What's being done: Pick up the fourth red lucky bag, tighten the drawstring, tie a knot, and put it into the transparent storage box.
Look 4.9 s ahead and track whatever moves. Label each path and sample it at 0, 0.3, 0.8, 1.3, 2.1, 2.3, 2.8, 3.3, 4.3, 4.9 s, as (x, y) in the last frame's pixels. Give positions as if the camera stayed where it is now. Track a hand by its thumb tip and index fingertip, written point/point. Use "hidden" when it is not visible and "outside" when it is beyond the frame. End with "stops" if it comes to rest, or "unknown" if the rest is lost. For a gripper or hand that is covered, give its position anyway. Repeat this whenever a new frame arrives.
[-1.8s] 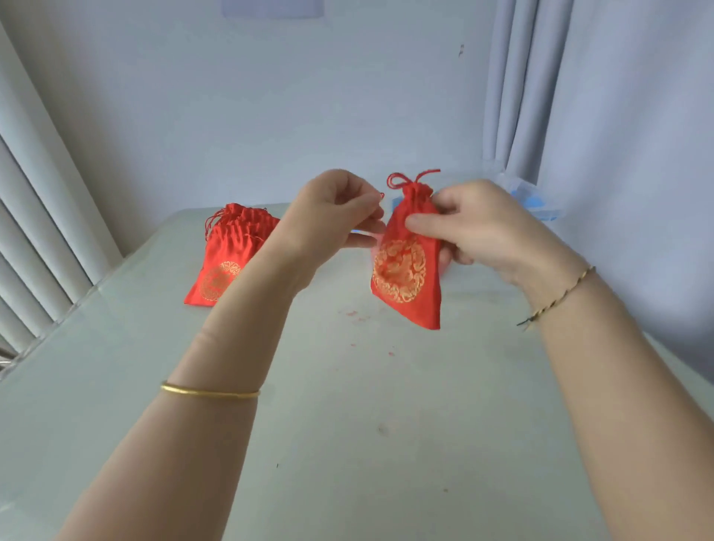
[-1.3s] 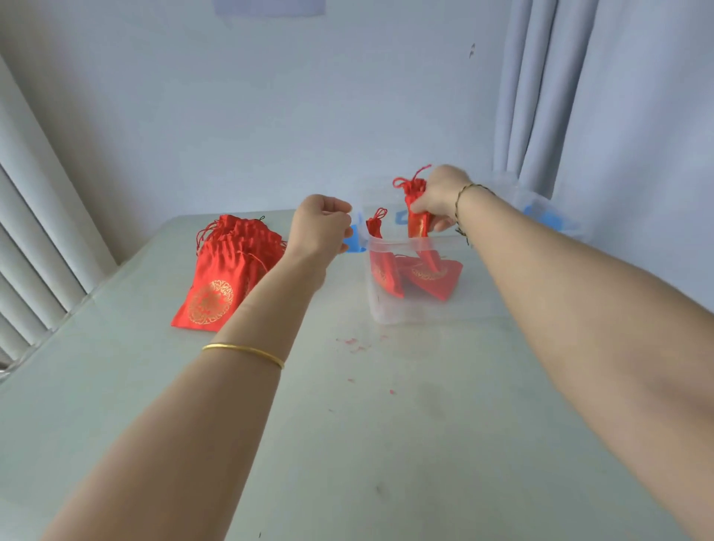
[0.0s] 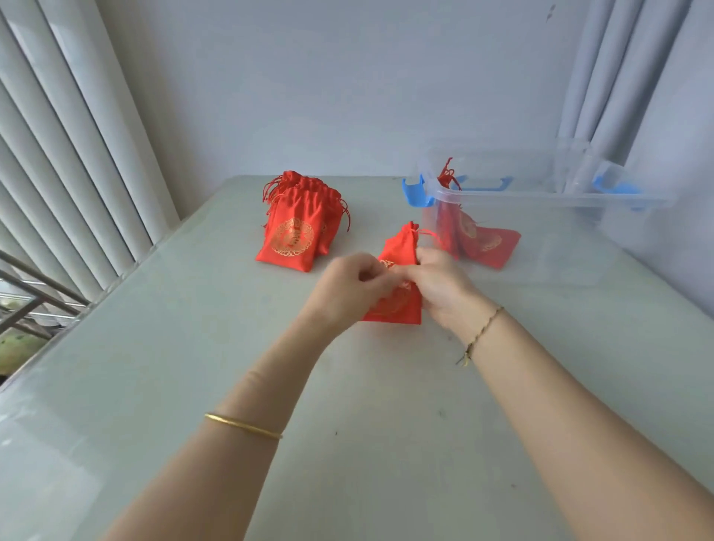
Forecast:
red drawstring bag with gold emblem: (398, 279) (415, 277) (412, 289) (411, 287) (395, 256) (399, 242) (405, 303) (402, 299) (429, 307) (437, 276)
left hand: (398, 276)/(388, 283) (400, 233)/(392, 235) (400, 245)/(404, 244) (402, 248)/(404, 252) (323, 211)/(321, 230) (319, 179)/(325, 204) (441, 225)/(447, 230) (421, 203)/(435, 213) (424, 218)/(446, 189) (384, 184)/(407, 205)
right hand: (388, 278)/(382, 263) (422, 276)/(407, 261) (461, 247)/(454, 222) (475, 251)/(470, 249) (499, 208)/(523, 221) (518, 189)/(521, 203) (453, 161)/(444, 187) (440, 207)/(447, 233) (423, 226)/(414, 231) (477, 180)/(495, 219)

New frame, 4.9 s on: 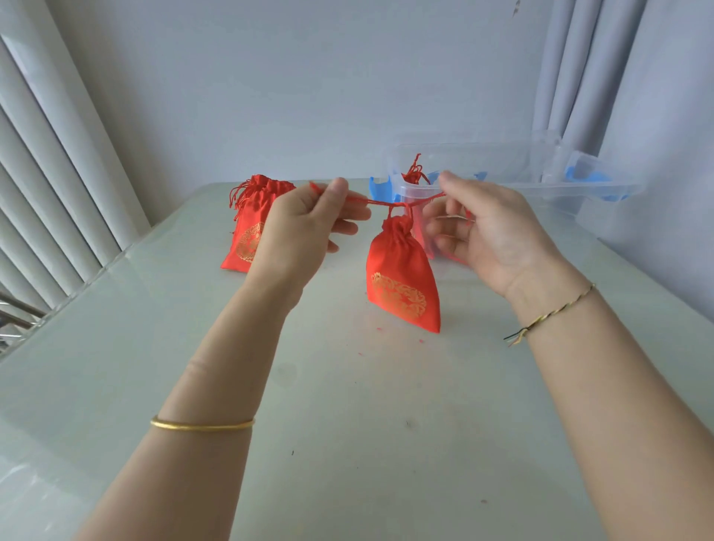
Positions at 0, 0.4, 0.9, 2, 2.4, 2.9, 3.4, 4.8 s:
red drawstring bag with gold emblem: (400, 276) (391, 285) (394, 306) (387, 276) (389, 285) (388, 277) (389, 278) (444, 221)
red drawstring bag with gold emblem: (251, 232) (251, 232) (251, 232) (251, 232) (251, 232) (251, 232) (251, 232) (266, 219)
left hand: (337, 179)/(363, 201) (311, 188)/(312, 220) (412, 240)/(409, 256) (331, 202)/(336, 184) (403, 223)/(403, 216) (372, 218)/(375, 221) (357, 218)/(362, 223) (285, 249)/(257, 235)
right hand: (436, 172)/(452, 211) (435, 203)/(448, 229) (414, 172)/(404, 209) (390, 233)/(390, 237) (395, 226)/(408, 232) (405, 230)/(408, 228) (384, 244)/(392, 233) (454, 174)/(448, 182)

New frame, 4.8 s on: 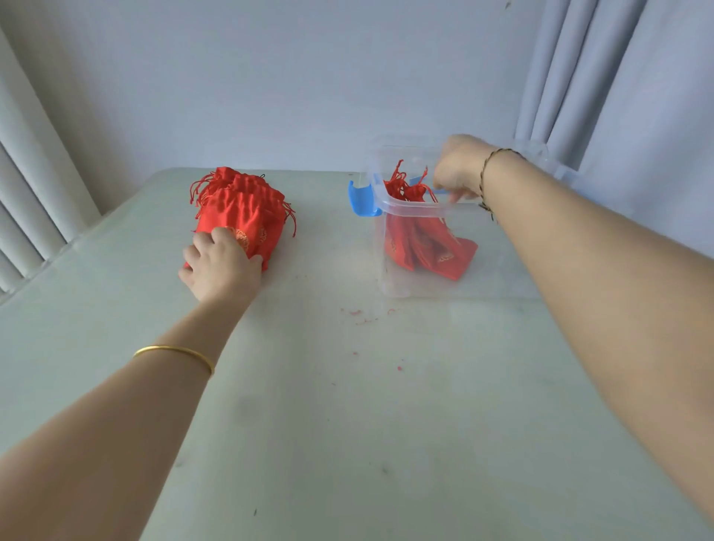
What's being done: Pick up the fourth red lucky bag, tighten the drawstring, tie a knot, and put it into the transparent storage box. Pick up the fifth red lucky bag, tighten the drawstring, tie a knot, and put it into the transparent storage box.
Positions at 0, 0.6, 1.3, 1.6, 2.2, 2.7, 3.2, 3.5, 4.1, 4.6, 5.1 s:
red drawstring bag with gold emblem: (231, 226) (267, 242) (364, 351) (360, 345) (365, 339) (361, 310) (359, 396) (359, 393) (355, 378) (363, 395) (358, 394)
left hand: (254, 256)/(221, 239) (288, 252)/(281, 255) (353, 273)/(353, 274) (346, 270)/(352, 265) (294, 248)/(292, 258) (235, 209)/(227, 246) (359, 212)/(387, 222) (386, 247)/(394, 261) (351, 225)/(357, 238) (371, 266)/(382, 251) (360, 241)/(390, 226)
right hand: (440, 184)/(434, 195) (306, 218)/(309, 248) (412, 274)/(398, 254) (419, 270)/(406, 272) (435, 261)/(442, 274) (480, 219)/(497, 248) (431, 183)/(433, 231) (417, 182)/(397, 224) (400, 242)/(412, 271) (395, 225)/(374, 249) (368, 258)/(357, 279)

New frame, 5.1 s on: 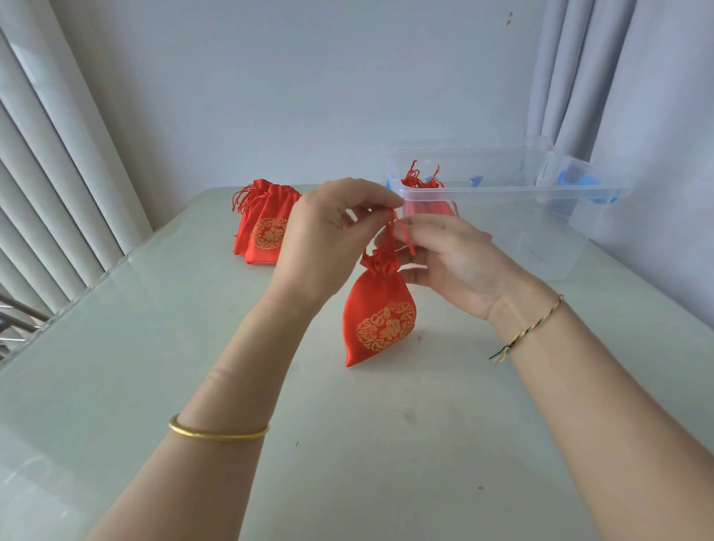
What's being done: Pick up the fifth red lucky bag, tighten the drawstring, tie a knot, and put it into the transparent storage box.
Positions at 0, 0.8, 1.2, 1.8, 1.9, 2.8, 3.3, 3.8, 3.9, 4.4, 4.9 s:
red drawstring bag with gold emblem: (378, 308) (380, 279) (375, 308) (374, 315) (373, 311) (380, 297) (395, 290) (389, 293) (398, 285) (492, 112) (452, 227)
red drawstring bag with gold emblem: (268, 226) (268, 226) (268, 226) (268, 226) (268, 226) (268, 226) (268, 226) (268, 226) (268, 226) (268, 226) (282, 213)
left hand: (378, 213)/(401, 196) (317, 212)/(325, 224) (369, 207)/(369, 231) (384, 226)/(383, 246) (375, 221)/(379, 236) (361, 211)/(357, 195) (395, 229)/(391, 221) (363, 234)/(369, 237) (374, 224)/(378, 223) (374, 167)/(386, 153) (280, 226)/(269, 213)
right hand: (386, 230)/(377, 244) (429, 186)/(440, 215) (428, 196)/(435, 221) (399, 232)/(386, 235) (392, 242)/(386, 237) (392, 235)/(396, 240) (392, 230)/(408, 237) (409, 241)/(414, 252) (391, 248)/(401, 257) (499, 85)/(488, 87) (455, 194)/(450, 188)

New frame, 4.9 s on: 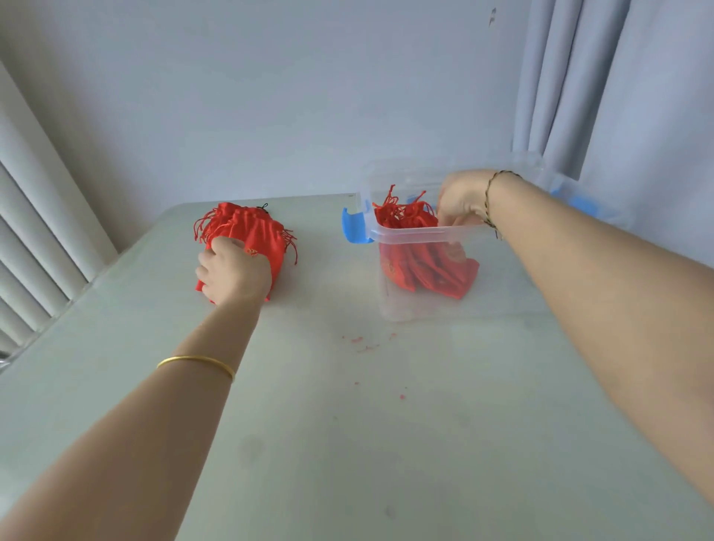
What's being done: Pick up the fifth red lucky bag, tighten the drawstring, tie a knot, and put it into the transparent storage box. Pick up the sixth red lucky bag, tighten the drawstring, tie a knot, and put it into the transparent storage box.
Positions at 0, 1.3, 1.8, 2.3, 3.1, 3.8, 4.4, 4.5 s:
red drawstring bag with gold emblem: (244, 252) (353, 354) (352, 354) (348, 349) (344, 318) (358, 421) (358, 400) (354, 395)
left hand: (246, 260)/(234, 245) (338, 295)/(355, 296) (340, 298)/(357, 292) (288, 262)/(312, 285) (214, 249)/(228, 301) (388, 271)/(396, 291) (361, 254)/(383, 264) (356, 254)/(372, 258)
right hand: (439, 220)/(433, 214) (404, 294)/(397, 278) (391, 318)/(381, 323) (426, 274)/(426, 295) (460, 271)/(459, 277) (390, 214)/(380, 265) (390, 237)/(397, 278) (381, 255)/(410, 298)

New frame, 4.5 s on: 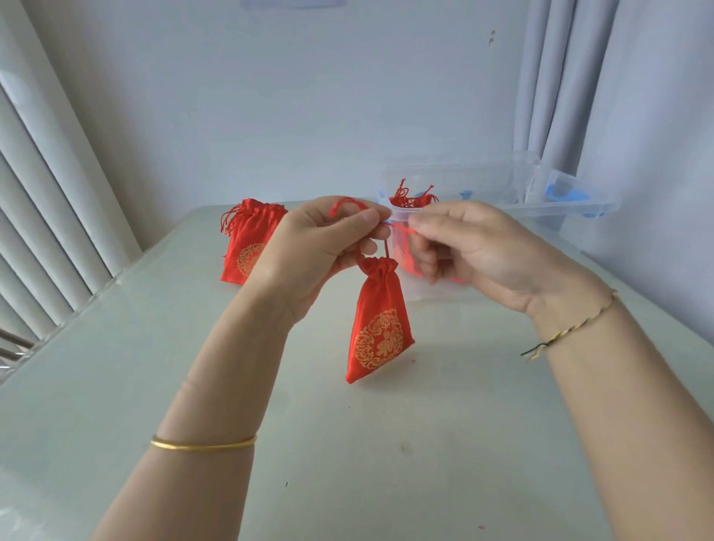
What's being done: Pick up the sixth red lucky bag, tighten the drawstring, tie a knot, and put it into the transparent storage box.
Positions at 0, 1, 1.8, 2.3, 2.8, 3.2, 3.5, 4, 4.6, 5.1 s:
red drawstring bag with gold emblem: (378, 319) (382, 313) (383, 297) (371, 318) (370, 318) (367, 316) (365, 312) (392, 311) (386, 309) (460, 202)
left hand: (376, 218)/(390, 219) (377, 222)/(395, 202) (303, 227)/(306, 255) (398, 258)/(401, 267) (386, 246)/(392, 254) (370, 240)/(370, 246) (353, 234)/(357, 227) (394, 240)/(403, 228) (358, 245)/(365, 250) (394, 170)/(403, 163)
right hand: (397, 218)/(422, 250) (399, 222)/(391, 239) (443, 209)/(458, 235) (428, 183)/(425, 215) (403, 245)/(396, 237) (369, 262)/(378, 250) (375, 256)/(371, 260) (393, 239)/(411, 245) (419, 259)/(423, 260) (457, 164)/(471, 185)

